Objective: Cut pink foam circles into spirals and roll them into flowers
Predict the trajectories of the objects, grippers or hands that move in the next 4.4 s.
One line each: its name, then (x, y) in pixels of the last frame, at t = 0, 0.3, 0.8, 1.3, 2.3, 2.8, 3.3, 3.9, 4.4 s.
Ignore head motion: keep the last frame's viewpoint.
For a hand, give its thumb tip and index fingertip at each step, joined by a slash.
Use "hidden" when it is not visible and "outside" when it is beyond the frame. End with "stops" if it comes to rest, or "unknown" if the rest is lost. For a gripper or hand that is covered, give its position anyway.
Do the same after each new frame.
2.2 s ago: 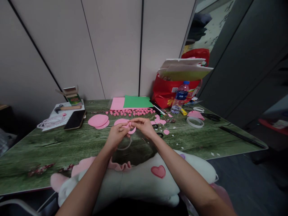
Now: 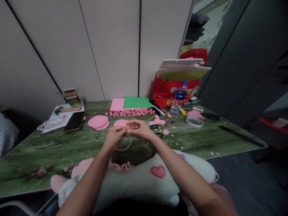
left hand: (130, 128)/(131, 128) (127, 125)/(127, 126) (126, 125)/(126, 124) (130, 128)/(128, 125) (128, 125)/(127, 126) (128, 124)/(127, 123) stops
right hand: (128, 133)/(127, 124) (129, 133)/(126, 127) (130, 129)/(129, 124) (131, 126)/(130, 121) (124, 132)/(122, 133) (127, 131)/(125, 132) (128, 127)/(129, 128) (129, 127)/(129, 125) (129, 128)/(130, 126)

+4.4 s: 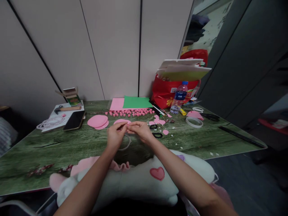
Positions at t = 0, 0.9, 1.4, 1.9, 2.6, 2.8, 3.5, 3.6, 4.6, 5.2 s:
right hand: (128, 127)/(129, 126) (130, 125)/(131, 124) (131, 127)/(130, 125) (130, 126)/(130, 124) (132, 125)/(132, 121) (133, 126)/(132, 122) (130, 127)/(130, 125) (130, 127)/(130, 125) (130, 127)/(131, 124) (132, 146)/(128, 143)

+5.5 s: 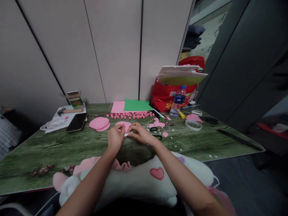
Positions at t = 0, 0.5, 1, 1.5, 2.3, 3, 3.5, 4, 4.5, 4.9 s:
pink foam spiral flower: (123, 127) (118, 123) (115, 120) (120, 122) (114, 120) (118, 121) stops
thin white tape roll: (126, 135) (124, 134) (122, 132) (125, 133) (122, 130) stops
black-handled scissors: (153, 133) (151, 132) (145, 128) (138, 128) (134, 131) stops
left hand: (125, 128)/(126, 125) (121, 123)/(119, 121) (116, 121)/(114, 118) (123, 123)/(121, 120) (115, 122)/(114, 118) (120, 122)/(119, 118) (121, 123)/(120, 118) (118, 122)/(117, 118) (120, 123)/(120, 118) (119, 123)/(119, 119)
right hand: (128, 136)/(127, 134) (158, 134)/(150, 130) (147, 131)/(142, 123) (131, 130)/(132, 121) (132, 140)/(132, 130) (130, 142)/(129, 135) (131, 141)/(133, 135) (131, 141)/(132, 133) (131, 140)/(133, 136) (130, 137)/(131, 128)

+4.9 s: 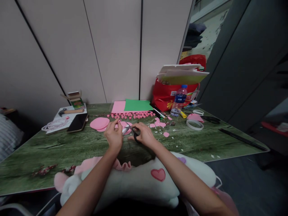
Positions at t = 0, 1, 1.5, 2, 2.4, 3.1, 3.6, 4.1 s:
pink foam spiral flower: (118, 120) (119, 121) (122, 123) (127, 131) (129, 130) (128, 129) (131, 130) (131, 132)
thin white tape roll: (123, 131) (123, 130) (124, 133) (124, 143) stops
black-handled scissors: (133, 130) (134, 132) (141, 133) (142, 135) hidden hidden hidden hidden
left hand: (120, 123)/(120, 119) (121, 123)/(121, 119) (122, 126)/(123, 122) (127, 134)/(129, 132) (130, 132)/(132, 130) (129, 131)/(130, 129) (131, 132)/(131, 130) (131, 133)/(133, 131)
right hand: (131, 137)/(131, 128) (129, 142)/(132, 136) (144, 137)/(141, 131) (146, 135)/(142, 135) (139, 136)/(138, 137) (137, 134)/(137, 137) (133, 130)/(134, 132) (134, 130)/(135, 132)

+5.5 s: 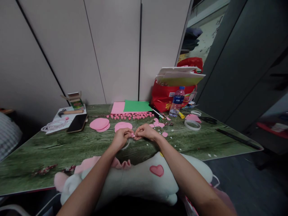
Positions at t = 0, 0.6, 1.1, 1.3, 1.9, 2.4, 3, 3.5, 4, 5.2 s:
right hand: (135, 135)/(135, 136) (134, 134)/(135, 131) (134, 130)/(135, 130) (133, 132)/(134, 132) (133, 132)/(133, 134) (133, 132)/(133, 134) stops

